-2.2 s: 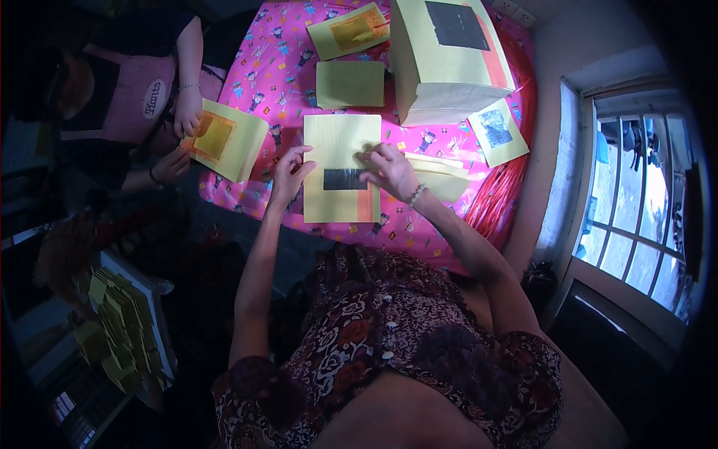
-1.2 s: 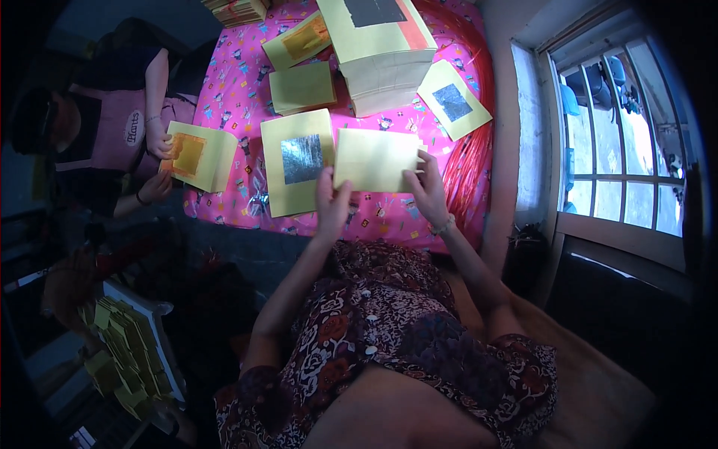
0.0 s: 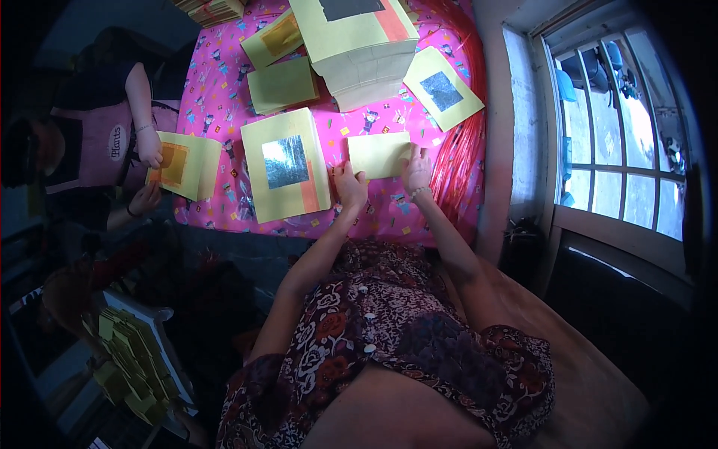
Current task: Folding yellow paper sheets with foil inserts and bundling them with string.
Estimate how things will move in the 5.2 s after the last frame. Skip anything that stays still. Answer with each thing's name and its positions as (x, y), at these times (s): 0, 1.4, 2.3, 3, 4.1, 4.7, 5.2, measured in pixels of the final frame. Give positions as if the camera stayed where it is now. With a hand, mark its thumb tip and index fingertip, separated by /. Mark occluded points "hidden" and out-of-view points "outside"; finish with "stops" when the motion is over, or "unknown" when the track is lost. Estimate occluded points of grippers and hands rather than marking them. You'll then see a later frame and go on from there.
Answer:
yellow paper sheets with silver foil: (285, 163) (278, 167) (277, 168) (276, 167) (272, 139) stops
left hand: (362, 173)/(346, 160) (294, 218)/(289, 202) (294, 213)/(291, 206) (292, 213)/(289, 206) (262, 163)/(254, 167) stops
right hand: (406, 159)/(414, 143) (322, 210)/(315, 193) (320, 206)/(319, 197) (319, 203)/(318, 197) (310, 148)/(326, 150) stops

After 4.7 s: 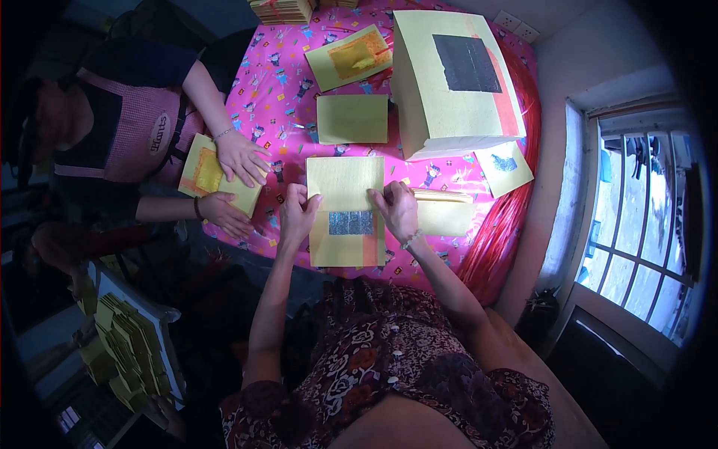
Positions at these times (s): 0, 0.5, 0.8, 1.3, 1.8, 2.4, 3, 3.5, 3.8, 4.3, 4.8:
yellow paper sheets with silver foil: (344, 184) (344, 185) (345, 182) (344, 182) (344, 179) (344, 184) (344, 182) (341, 180) (342, 174) (424, 213) (432, 204)
left hand: (318, 196)/(306, 193) (318, 197)/(305, 193) (320, 196)/(309, 190) (348, 202)/(324, 190) (345, 203)/(326, 193) (339, 204)/(321, 192) (316, 205)/(317, 198) (302, 190)/(296, 186) (311, 184)/(300, 183) (390, 223)/(388, 209) (406, 215)/(397, 200)
right hand: (373, 193)/(388, 197) (372, 193)/(387, 196) (371, 191)/(386, 190) (372, 194)/(377, 191) (360, 201)/(367, 194) (367, 209)/(374, 205) (369, 210)/(378, 205) (363, 203)/(365, 195) (363, 202)/(364, 196) (442, 227)/(456, 204) (450, 215)/(463, 202)

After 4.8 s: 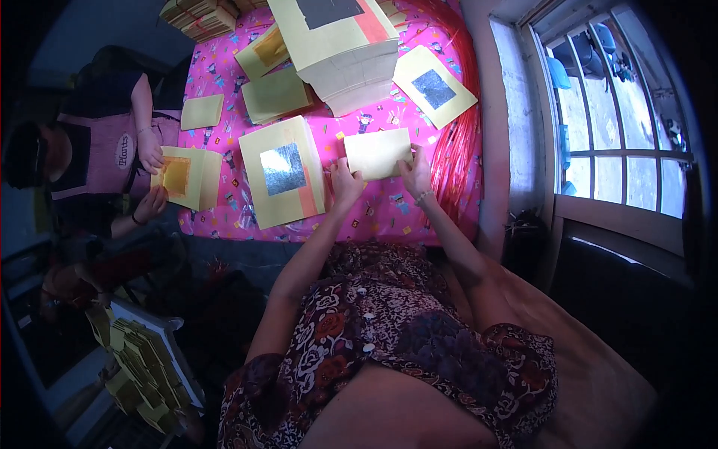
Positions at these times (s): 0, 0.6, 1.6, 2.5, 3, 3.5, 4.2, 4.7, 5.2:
yellow paper sheets with silver foil: (282, 169) (282, 169) (282, 169) (274, 175) (275, 174) (274, 174) (270, 173) (268, 158) (269, 147)
left hand: (357, 172)/(346, 160) (358, 175)/(345, 161) (299, 223)/(289, 202) (292, 216)/(289, 210) (291, 214)/(288, 209) (293, 214)/(289, 210) (277, 215)/(272, 196) (261, 180)/(256, 176) (261, 169)/(248, 160)
right hand: (402, 161)/(412, 145) (401, 164)/(413, 148) (337, 192)/(334, 176) (315, 204)/(315, 200) (313, 202)/(312, 198) (313, 203)/(315, 199) (311, 198)/(313, 196) (310, 176)/(314, 161) (306, 156)/(323, 156)

